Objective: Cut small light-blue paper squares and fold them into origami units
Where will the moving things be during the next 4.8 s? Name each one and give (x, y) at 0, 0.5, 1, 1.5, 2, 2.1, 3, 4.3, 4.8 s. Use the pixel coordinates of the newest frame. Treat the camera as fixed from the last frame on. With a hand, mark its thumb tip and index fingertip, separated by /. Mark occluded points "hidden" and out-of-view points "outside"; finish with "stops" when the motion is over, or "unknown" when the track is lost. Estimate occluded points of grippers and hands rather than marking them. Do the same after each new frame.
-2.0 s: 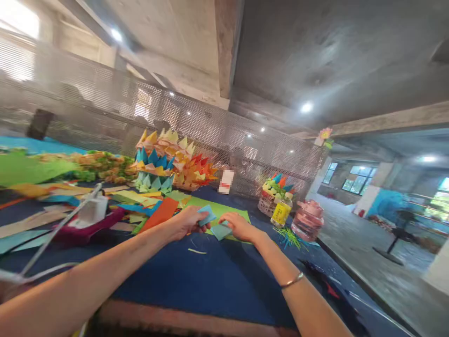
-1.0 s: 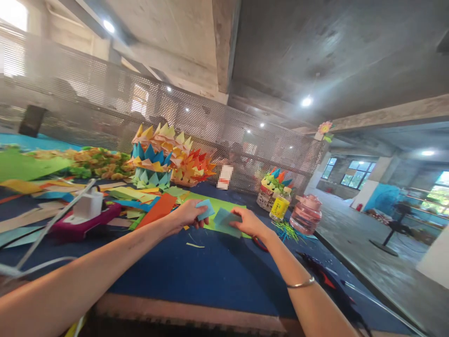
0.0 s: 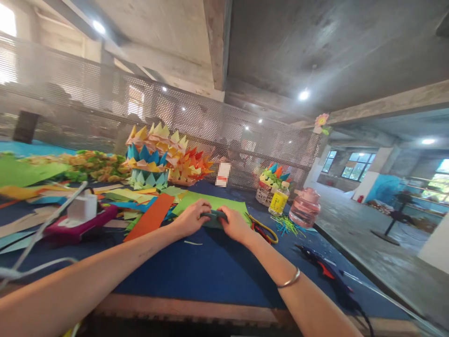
left hand: (210, 216)/(211, 219) (209, 217)/(212, 199) (205, 220)/(209, 208) (205, 219)/(209, 211) (206, 218)/(209, 213) (206, 218)/(209, 213) (205, 217)/(209, 212) (204, 221)/(211, 205) (209, 215)/(214, 212)
right hand: (221, 219)/(216, 215) (224, 221)/(219, 212) (221, 224)/(216, 210) (221, 220)/(213, 213) (215, 220)/(213, 214) (216, 220)/(213, 214) (214, 226)/(216, 205) (214, 218)/(210, 217) (216, 218)/(210, 217)

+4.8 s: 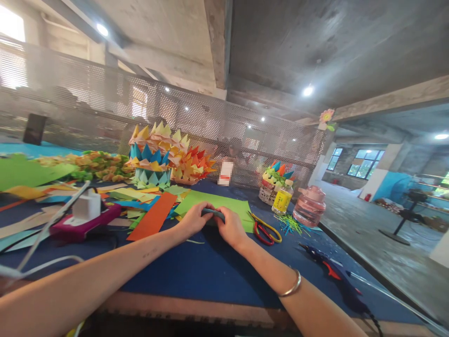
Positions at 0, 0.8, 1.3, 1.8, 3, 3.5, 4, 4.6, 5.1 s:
left hand: (211, 214)/(216, 211) (210, 213)/(214, 213) (210, 213)/(213, 213) (209, 212)/(212, 212) (203, 222)/(214, 207) (205, 219)/(214, 203) (211, 217)/(212, 218) (211, 212)/(208, 209) (210, 209)/(207, 206)
right hand: (218, 217)/(213, 216) (220, 217)/(216, 211) (219, 221)/(216, 212) (214, 220)/(215, 211) (218, 218)/(215, 217) (219, 219)/(215, 216) (218, 220)/(216, 221) (241, 205)/(238, 206) (260, 232)/(260, 217)

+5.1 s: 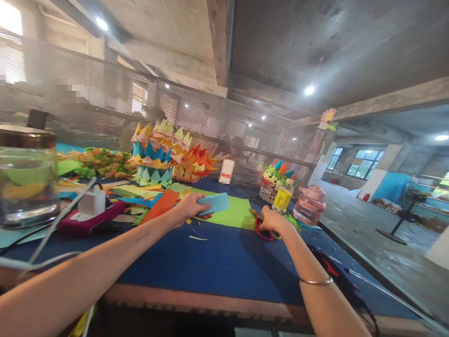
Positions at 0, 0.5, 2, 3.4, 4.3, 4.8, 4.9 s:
light-blue paper stack: (214, 203) (209, 193) (212, 195) (214, 200) (214, 206) (212, 209) (211, 209)
red and yellow scissors: (264, 227) (237, 217) (232, 220) (233, 225) stops
left hand: (212, 207)/(210, 204) (209, 198)/(206, 195) (216, 198)/(210, 197) (214, 205)/(214, 202) (216, 212)/(217, 208) (213, 214)/(215, 209) (212, 214)/(215, 210)
right hand: (261, 230)/(262, 216) (227, 208)/(228, 210) (221, 209)/(222, 220) (217, 216)/(225, 224) (221, 209)/(221, 226) (216, 208)/(221, 227) (216, 208)/(222, 228)

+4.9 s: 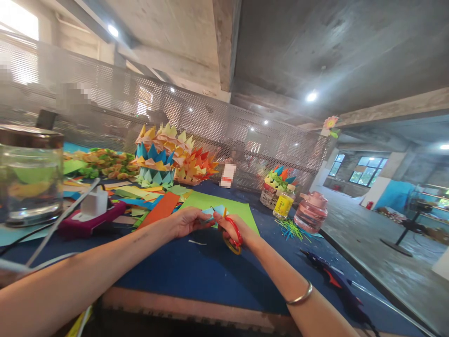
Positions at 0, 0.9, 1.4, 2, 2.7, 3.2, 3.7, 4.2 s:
light-blue paper stack: (210, 213) (203, 205) (203, 204) (202, 206) (205, 209) (204, 210) (202, 205) (199, 200)
small light-blue paper squares: hidden (216, 221) (215, 222) (223, 214) (206, 216) (207, 216) (209, 211) (210, 217)
red and yellow scissors: (232, 231) (264, 233) stops
left hand: (212, 219)/(215, 214) (209, 206)/(206, 204) (208, 205)/(206, 203) (210, 208)/(207, 204) (212, 219)/(210, 214) (214, 220)/(213, 215) (214, 212)/(210, 209) (208, 201)/(203, 198)
right hand: (216, 213)/(221, 233) (233, 215)/(223, 214) (222, 227)/(217, 222) (222, 215)/(228, 214) (209, 216)/(216, 208) (210, 215)/(214, 205) (211, 212)/(216, 203) (219, 213)/(221, 209)

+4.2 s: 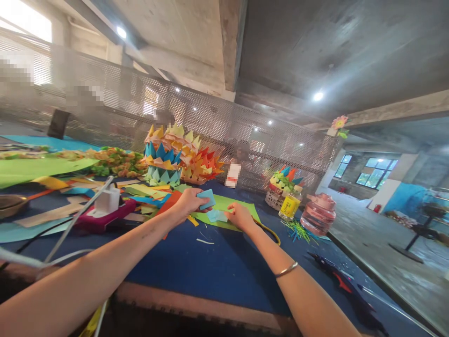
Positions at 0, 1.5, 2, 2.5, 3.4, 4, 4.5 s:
light-blue paper stack: (206, 199) (211, 194) (224, 204) (222, 205) (224, 217) (228, 207) (223, 219)
small light-blue paper squares: (217, 216) hidden (166, 190) (151, 214) stops
left hand: (215, 201)/(210, 197) (221, 194)/(217, 194) (233, 204)/(229, 205) (233, 205)/(228, 204) (218, 217)/(217, 219) (226, 210)/(222, 213) (221, 216)/(217, 221)
right hand: (226, 213)/(227, 209) (209, 199)/(209, 196) (165, 192)/(171, 187) unknown

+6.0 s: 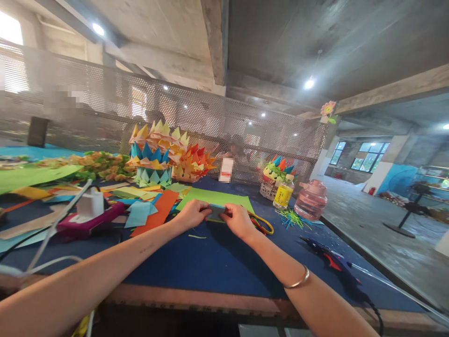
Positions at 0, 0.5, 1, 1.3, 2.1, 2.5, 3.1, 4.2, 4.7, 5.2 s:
light-blue paper stack: (216, 212) (215, 210) (213, 203) (212, 205) (214, 200) (214, 202) (216, 202) (202, 194) stops
red and yellow scissors: (260, 224) (260, 224) (260, 224) (260, 224) (260, 224) (260, 224) (260, 224) (229, 217) stops
left hand: (212, 211)/(207, 219) (213, 210)/(207, 218) (216, 206)/(215, 204) (218, 205)/(212, 205) (210, 203)/(216, 204) (213, 205)/(218, 205) (212, 203)/(218, 202) (207, 192)/(204, 191) stops
right hand: (222, 215)/(219, 215) (220, 210)/(219, 211) (219, 205)/(219, 209) (219, 208)/(220, 211) (219, 202)/(221, 197) (219, 201)/(215, 201) (224, 199)/(220, 202) (217, 217)/(223, 214) (213, 219)/(215, 215) (214, 216)/(217, 218)

